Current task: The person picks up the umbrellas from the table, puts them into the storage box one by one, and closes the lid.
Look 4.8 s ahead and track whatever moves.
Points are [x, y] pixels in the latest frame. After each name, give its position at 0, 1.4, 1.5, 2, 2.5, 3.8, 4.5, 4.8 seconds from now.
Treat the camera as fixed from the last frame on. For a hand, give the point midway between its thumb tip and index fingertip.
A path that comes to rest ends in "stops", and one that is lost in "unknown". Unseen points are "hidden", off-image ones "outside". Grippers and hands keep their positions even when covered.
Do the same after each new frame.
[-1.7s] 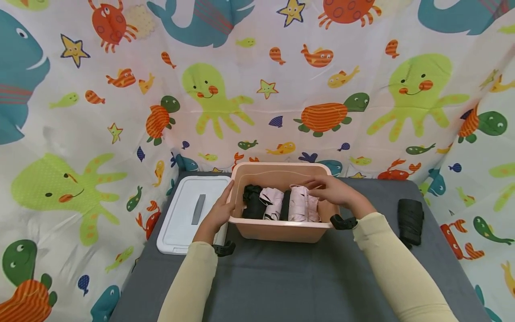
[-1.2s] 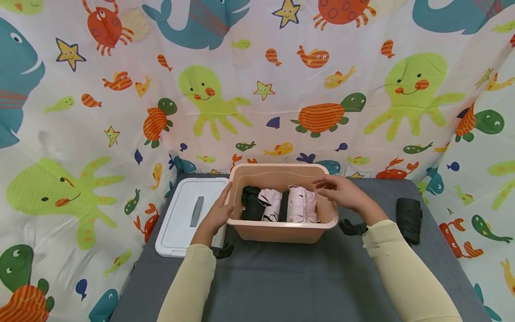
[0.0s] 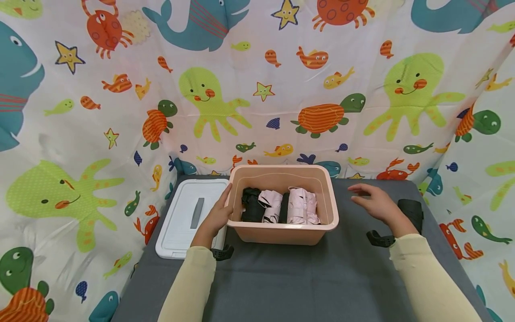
black folded umbrella: [412, 217] [412, 217] [412, 217] [410, 221] [409, 221] [399, 222] [379, 212] [370, 204]
right hand: [349, 193] [389, 210] [391, 211] [395, 217] [397, 218] [391, 217] [371, 206] [363, 200]

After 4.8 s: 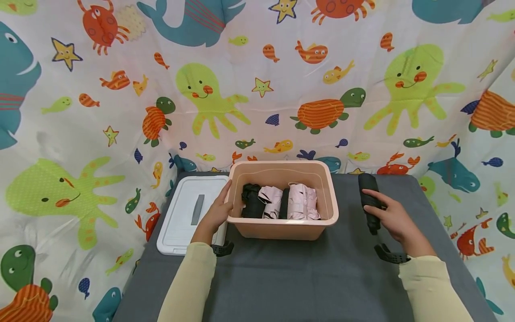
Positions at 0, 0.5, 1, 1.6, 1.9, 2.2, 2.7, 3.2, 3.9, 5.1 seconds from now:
black folded umbrella: [369, 201] [356, 195] [343, 188] [323, 185] [310, 183] [298, 183] [290, 185] [282, 188] [271, 201] [274, 202]
left hand: [235, 190] [235, 190] [235, 190] [235, 190] [235, 190] [236, 189] [235, 189] [236, 189] [235, 190] [222, 188]
right hand: [363, 196] [351, 190] [340, 184] [319, 182] [306, 180] [294, 181] [284, 184] [278, 189] [276, 190] [303, 191]

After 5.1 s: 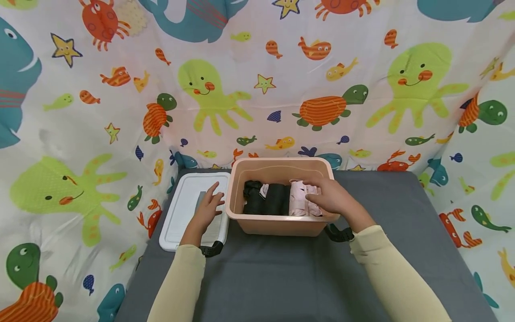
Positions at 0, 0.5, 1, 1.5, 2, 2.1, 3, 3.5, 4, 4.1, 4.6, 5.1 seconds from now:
white box lid with gray handle: [198, 209] [198, 209] [198, 209] [198, 209] [200, 208] [200, 208] [193, 206] [186, 201] [183, 195] [183, 193] [185, 189] [192, 184]
left hand: [224, 186] [208, 195] [201, 202] [202, 205] [203, 208] [202, 209] [196, 207] [188, 201] [184, 196] [185, 195] [187, 191] [192, 186]
right hand: [305, 189] [317, 202] [320, 212] [319, 220] stops

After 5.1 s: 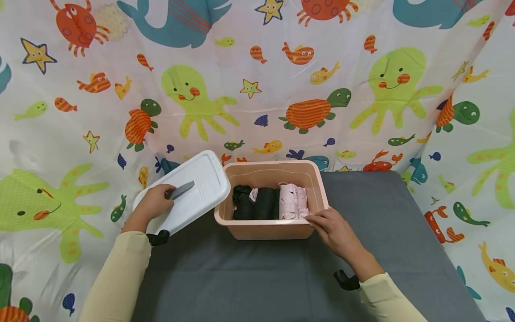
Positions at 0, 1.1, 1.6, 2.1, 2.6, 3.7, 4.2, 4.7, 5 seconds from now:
white box lid with gray handle: [179, 193] [193, 194] [201, 191] [210, 190] [217, 190] [231, 191] [240, 190] [250, 189] [256, 189]
left hand: [179, 195] [193, 191] [202, 188] [211, 188] [217, 187] [230, 187] [238, 187] [248, 186] [253, 186]

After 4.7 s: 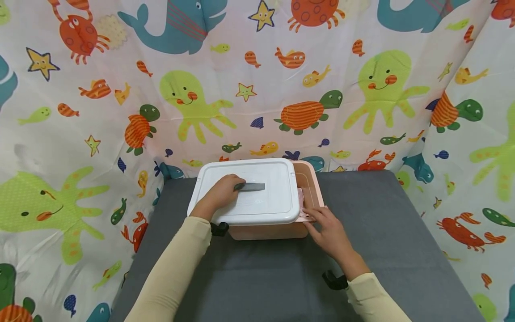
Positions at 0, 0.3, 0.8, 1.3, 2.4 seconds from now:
white box lid with gray handle: [246, 189] [251, 188] [260, 188] [265, 188] hidden
left hand: [244, 185] [249, 186] [258, 186] [264, 187] unknown

